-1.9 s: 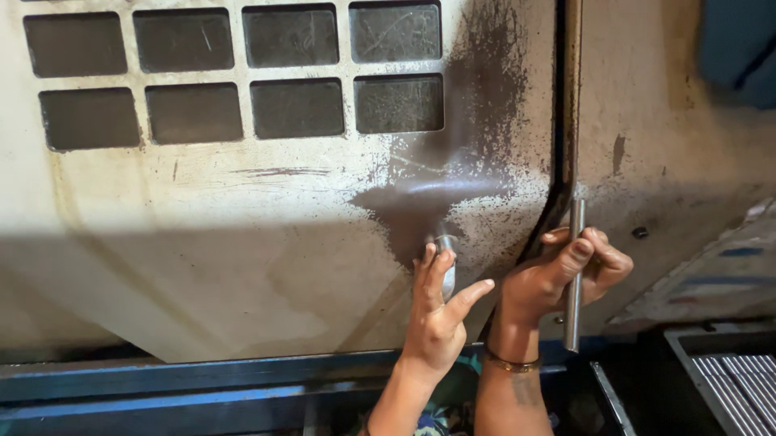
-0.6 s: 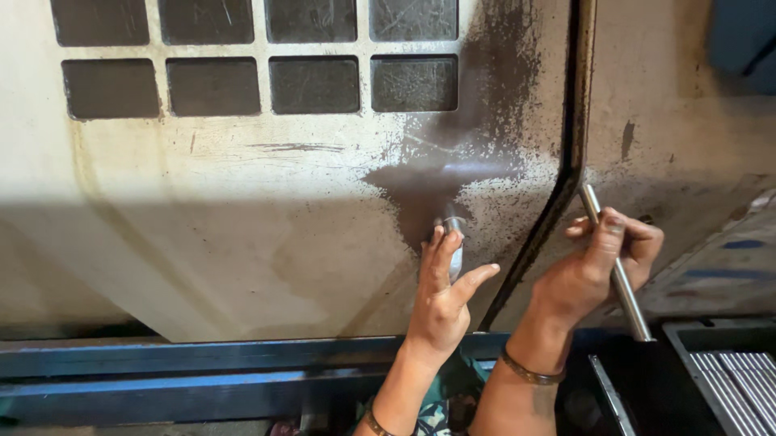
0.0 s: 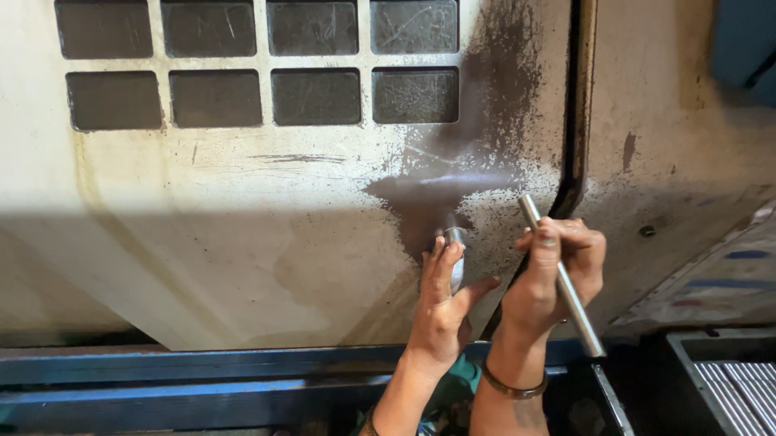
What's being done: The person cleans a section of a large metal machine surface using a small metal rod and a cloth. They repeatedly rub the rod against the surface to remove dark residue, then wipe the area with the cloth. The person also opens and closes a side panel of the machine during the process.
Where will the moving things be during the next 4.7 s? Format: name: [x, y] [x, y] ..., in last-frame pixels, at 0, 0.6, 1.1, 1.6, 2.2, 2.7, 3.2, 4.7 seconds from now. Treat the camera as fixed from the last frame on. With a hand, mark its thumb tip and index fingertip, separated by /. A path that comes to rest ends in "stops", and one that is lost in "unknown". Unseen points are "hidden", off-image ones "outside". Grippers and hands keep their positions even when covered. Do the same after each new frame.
steel rod: [561, 275] [628, 281] [593, 278] [626, 280] [596, 272] [611, 275] [607, 287] [610, 283]
right hand: [553, 225]/[550, 234] [633, 227]/[623, 241] [586, 225]/[582, 237] [633, 231]/[629, 240] [595, 221]/[589, 230] [612, 222]/[603, 232] [598, 228]/[593, 237] [602, 228]/[597, 235]

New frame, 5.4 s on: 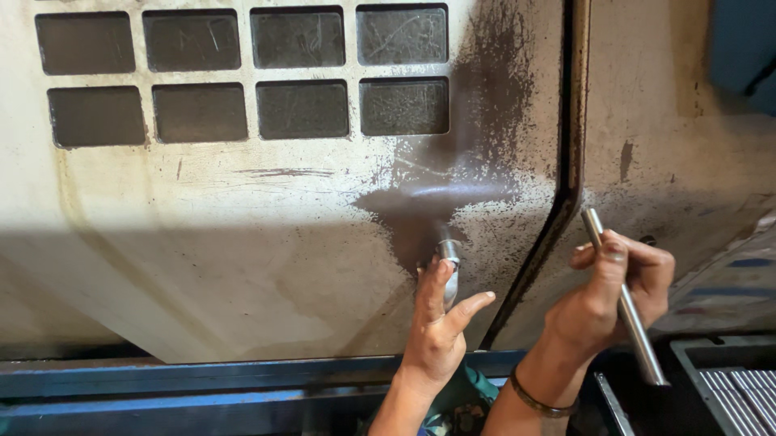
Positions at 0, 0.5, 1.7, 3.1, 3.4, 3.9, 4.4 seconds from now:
sliding machine door with window grid: [285, 182] [285, 182] [285, 182] [274, 183] [224, 188] [113, 179] [91, 201]
steel rod: [623, 297] [614, 293] [604, 289] [636, 315] [661, 341] [480, 221] [430, 182]
left hand: [466, 302]/[489, 295] [463, 303]/[487, 295] [467, 304]/[488, 296] [434, 308]/[463, 294] [395, 310]/[413, 300] [316, 307]/[281, 291] [288, 291]/[287, 312]
right hand: [616, 237]/[606, 246] [605, 237]/[596, 246] [591, 232]/[583, 240] [616, 263]/[612, 261] [675, 343]/[591, 280] [450, 206]/[438, 201] [422, 150]/[410, 148]

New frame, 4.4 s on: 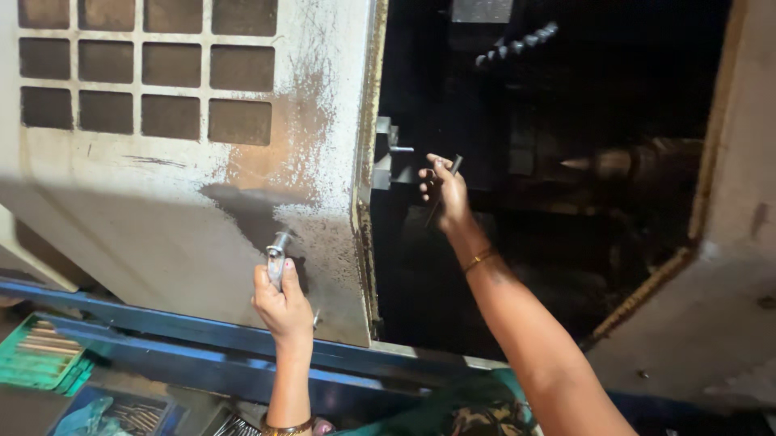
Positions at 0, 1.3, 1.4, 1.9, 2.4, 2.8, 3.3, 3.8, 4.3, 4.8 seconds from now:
sliding machine door with window grid: [160, 171] [148, 161] [152, 161] [155, 162] [151, 159] [150, 159] [149, 157] [152, 163] [150, 155] [146, 158]
steel rod: [444, 190] [435, 137] [430, 141] [418, 140] [414, 139] [413, 138] [413, 139] [410, 138] [413, 141] [396, 151]
steel rod: [401, 149] [417, 168] [419, 166] [428, 157] [409, 162] [411, 160] [410, 161] [407, 162] [406, 163] [459, 203]
left hand: [287, 261]/[285, 278] [288, 254]/[285, 272] [288, 255]/[286, 273] [288, 257]/[286, 275] [283, 253]/[281, 270] [283, 253]/[280, 271] [282, 254]/[280, 271] [283, 255]/[280, 271] [277, 250]/[273, 266] [270, 247]/[266, 258]
right hand: [438, 159]/[428, 157] [445, 116]/[415, 136] [433, 122]/[409, 146] [402, 160]/[438, 139] [387, 161]/[429, 137] [387, 162]/[429, 136] [387, 161]/[429, 137] [384, 163]/[426, 137] [387, 170]/[429, 140] [443, 219]/[444, 190]

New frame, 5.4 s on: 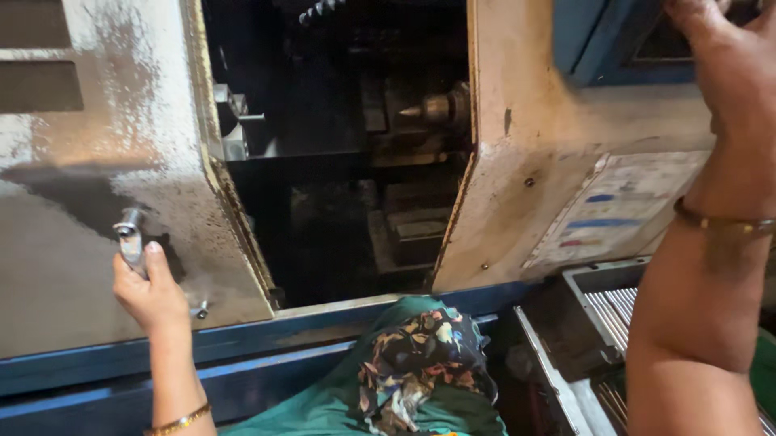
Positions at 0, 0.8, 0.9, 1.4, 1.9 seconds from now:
sliding machine door with window grid: [36, 139] [135, 154] [152, 156] [207, 154] [218, 154]
steel rod: hidden hidden hidden [411, 274] [412, 300]
left hand: [153, 245]/[150, 252] [313, 242]/[305, 243] [329, 245]/[322, 246] [368, 255]/[362, 238] [369, 281]/[354, 243]

